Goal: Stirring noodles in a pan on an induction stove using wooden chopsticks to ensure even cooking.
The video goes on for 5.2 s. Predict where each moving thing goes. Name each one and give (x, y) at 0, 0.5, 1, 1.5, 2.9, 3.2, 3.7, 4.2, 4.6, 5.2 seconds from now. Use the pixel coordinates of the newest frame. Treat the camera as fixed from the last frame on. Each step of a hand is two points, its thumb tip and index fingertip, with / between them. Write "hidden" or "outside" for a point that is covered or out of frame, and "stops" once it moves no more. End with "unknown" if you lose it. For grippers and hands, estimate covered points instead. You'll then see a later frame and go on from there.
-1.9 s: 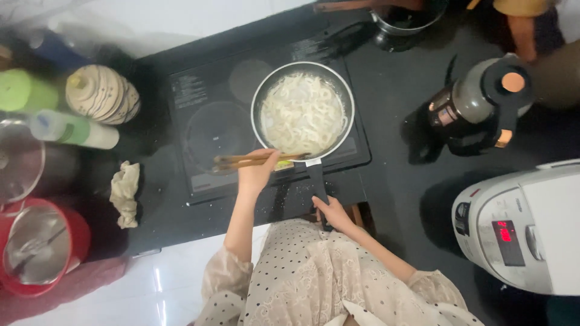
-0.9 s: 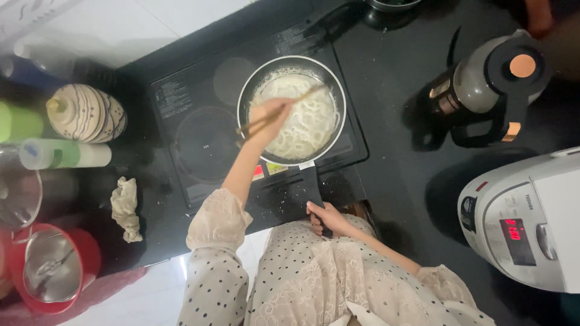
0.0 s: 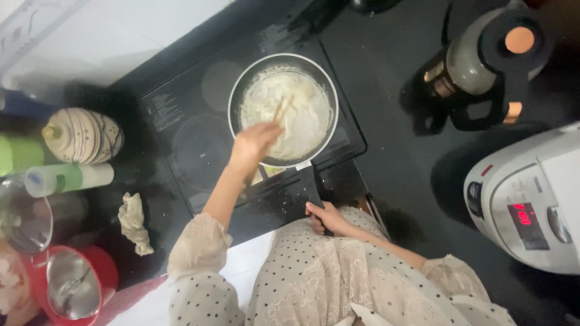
wooden chopsticks: (270, 134) (269, 181) (233, 138) (219, 172) (286, 187) (267, 152) (288, 153) (268, 178) (280, 172) (263, 164)
left hand: (276, 137)/(283, 133) (275, 177)/(281, 175) (249, 130)/(255, 127) (236, 153)/(237, 149) (294, 174)/(299, 168) (280, 140)/(283, 135) (301, 139)/(307, 137) (282, 168)/(289, 165) (296, 158)/(302, 154) (277, 160)/(284, 150)

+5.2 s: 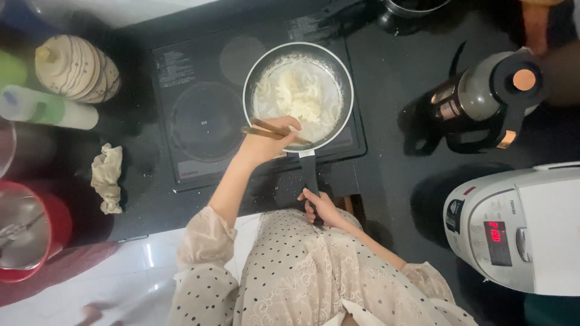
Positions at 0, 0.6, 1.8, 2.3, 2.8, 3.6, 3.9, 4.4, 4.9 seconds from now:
wooden chopsticks: (277, 134) (255, 136) (234, 143) (230, 141) (235, 150) (229, 139) (255, 151) (263, 168) (273, 168)
left hand: (292, 133)/(301, 126) (275, 134)/(282, 131) (255, 130)/(248, 130) (240, 128)/(241, 134) (244, 143)/(243, 143) (235, 129)/(237, 126) (259, 142)/(262, 140) (268, 157)/(272, 154) (286, 157)/(284, 155)

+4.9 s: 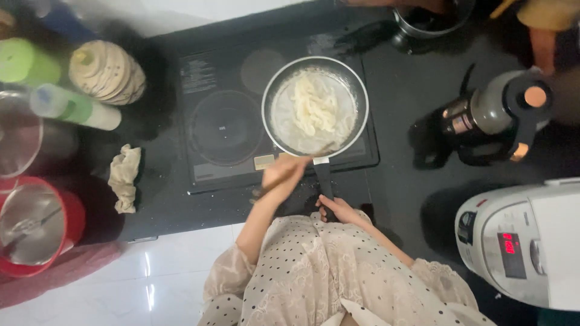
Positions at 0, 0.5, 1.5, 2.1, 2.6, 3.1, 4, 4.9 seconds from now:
wooden chopsticks: (292, 172) (310, 178) (312, 166) (277, 158) (280, 178) (286, 157) (276, 151) (275, 111)
left hand: (305, 162)/(304, 160) (319, 172)/(324, 170) (320, 159)/(327, 154) (275, 148)/(279, 150) (302, 168)/(306, 165) (291, 140)/(293, 138) (297, 134)/(290, 144) (285, 103)/(285, 100)

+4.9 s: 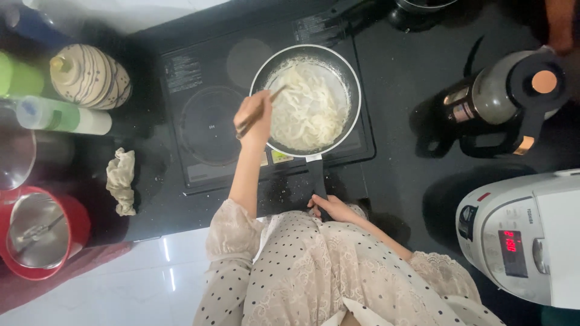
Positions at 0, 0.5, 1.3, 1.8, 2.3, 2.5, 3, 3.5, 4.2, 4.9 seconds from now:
wooden chopsticks: (259, 110) (267, 95) (263, 126) (241, 100) (288, 103) (283, 103) (272, 106) (285, 106) (306, 116) (299, 113)
left hand: (269, 102)/(269, 98) (273, 82)/(278, 77) (261, 114)/(266, 112) (247, 87)/(250, 84) (298, 91)/(299, 87) (290, 91)/(294, 86) (279, 92)/(282, 88) (292, 91)/(297, 85) (317, 106)/(322, 101) (316, 102)/(318, 97)

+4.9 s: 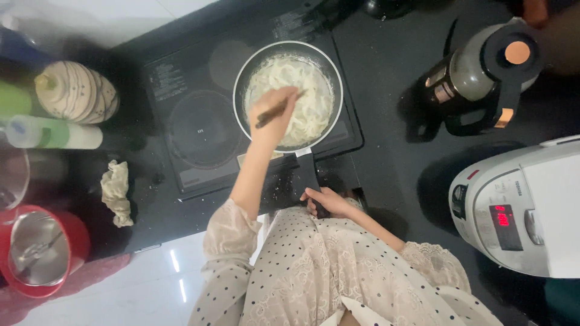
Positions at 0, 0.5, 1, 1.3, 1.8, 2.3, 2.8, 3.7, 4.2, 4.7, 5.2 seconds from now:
wooden chopsticks: (280, 108) (302, 98) (295, 99) (282, 84) (279, 151) (270, 159) (266, 146) (255, 164) (264, 113) (272, 125) (256, 146)
left hand: (296, 95)/(297, 90) (313, 87)/(317, 80) (309, 89)/(310, 86) (295, 74)/(299, 69) (293, 143)/(294, 139) (277, 146)/(282, 141) (277, 136)/(278, 132) (263, 155)/(261, 153) (265, 112)/(264, 107) (277, 122)/(279, 117) (263, 138)/(265, 135)
right hand: (305, 189)/(303, 199) (305, 189)/(303, 200) (306, 189)/(303, 199) (305, 188)/(303, 199) (305, 188)/(303, 199) (388, 245)/(395, 252) (407, 281)/(411, 285) (385, 232)/(386, 240) (375, 202)/(374, 212) (309, 198)/(308, 203) (308, 195)/(307, 200)

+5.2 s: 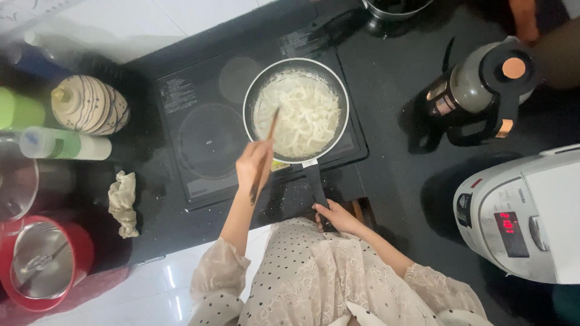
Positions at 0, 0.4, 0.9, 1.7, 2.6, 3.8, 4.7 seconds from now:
wooden chopsticks: (265, 156) (284, 178) (280, 179) (271, 165) (283, 181) (293, 153) (277, 133)
left hand: (271, 149)/(273, 145) (287, 175)/(292, 169) (290, 172)/(295, 165) (277, 158)/(282, 154) (292, 172)/(296, 170) (304, 142)/(309, 138) (289, 122)/(292, 120)

